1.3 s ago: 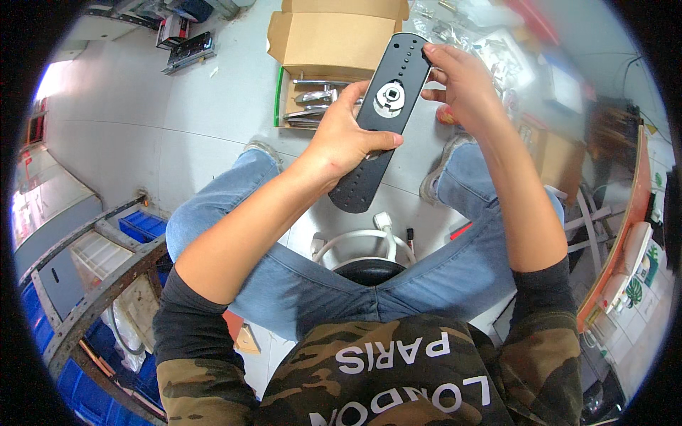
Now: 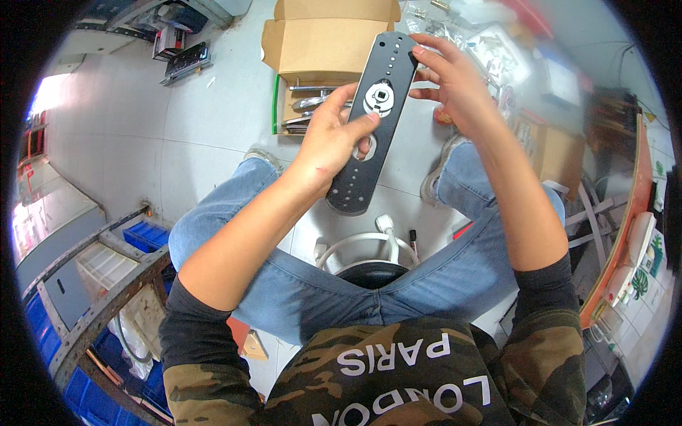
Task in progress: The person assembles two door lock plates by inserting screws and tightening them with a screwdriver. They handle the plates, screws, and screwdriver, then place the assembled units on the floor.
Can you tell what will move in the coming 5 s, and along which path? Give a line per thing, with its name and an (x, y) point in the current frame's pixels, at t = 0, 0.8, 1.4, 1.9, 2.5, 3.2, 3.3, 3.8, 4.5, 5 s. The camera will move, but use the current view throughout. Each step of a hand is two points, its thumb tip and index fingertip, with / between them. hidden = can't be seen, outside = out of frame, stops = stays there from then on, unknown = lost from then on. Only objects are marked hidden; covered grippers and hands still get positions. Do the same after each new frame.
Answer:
black perforated rubber gasket: (374, 121) (375, 109) (599, 130) (532, 173) (529, 156) stops
silver door lock plate: (375, 113) (357, 106) (338, 106) (346, 120) (353, 113) (329, 112) (311, 115) (299, 126) (290, 118) (309, 99)
silver door lock plate with screw posts: hidden (522, 146) (522, 146) (522, 146) (525, 143) (516, 155) (518, 158) (517, 157) (563, 163) (590, 93)
left hand: (383, 121)/(369, 93) (357, 91)/(359, 83) (332, 89)/(326, 78) (348, 106)/(334, 100) (353, 101)/(341, 94) (328, 100)/(315, 95) (306, 103)/(296, 98) (295, 121)/(287, 112) (288, 114)/(281, 100) (312, 102)/(299, 75)
right hand: (416, 48)/(410, 45) (383, 121)/(390, 96) (588, 144)/(591, 135) (532, 179)/(534, 173) (509, 165)/(521, 166) (510, 176)/(512, 178) (514, 177)/(514, 177) (518, 176)/(516, 175) (565, 173)/(559, 166) (588, 150)/(579, 127)

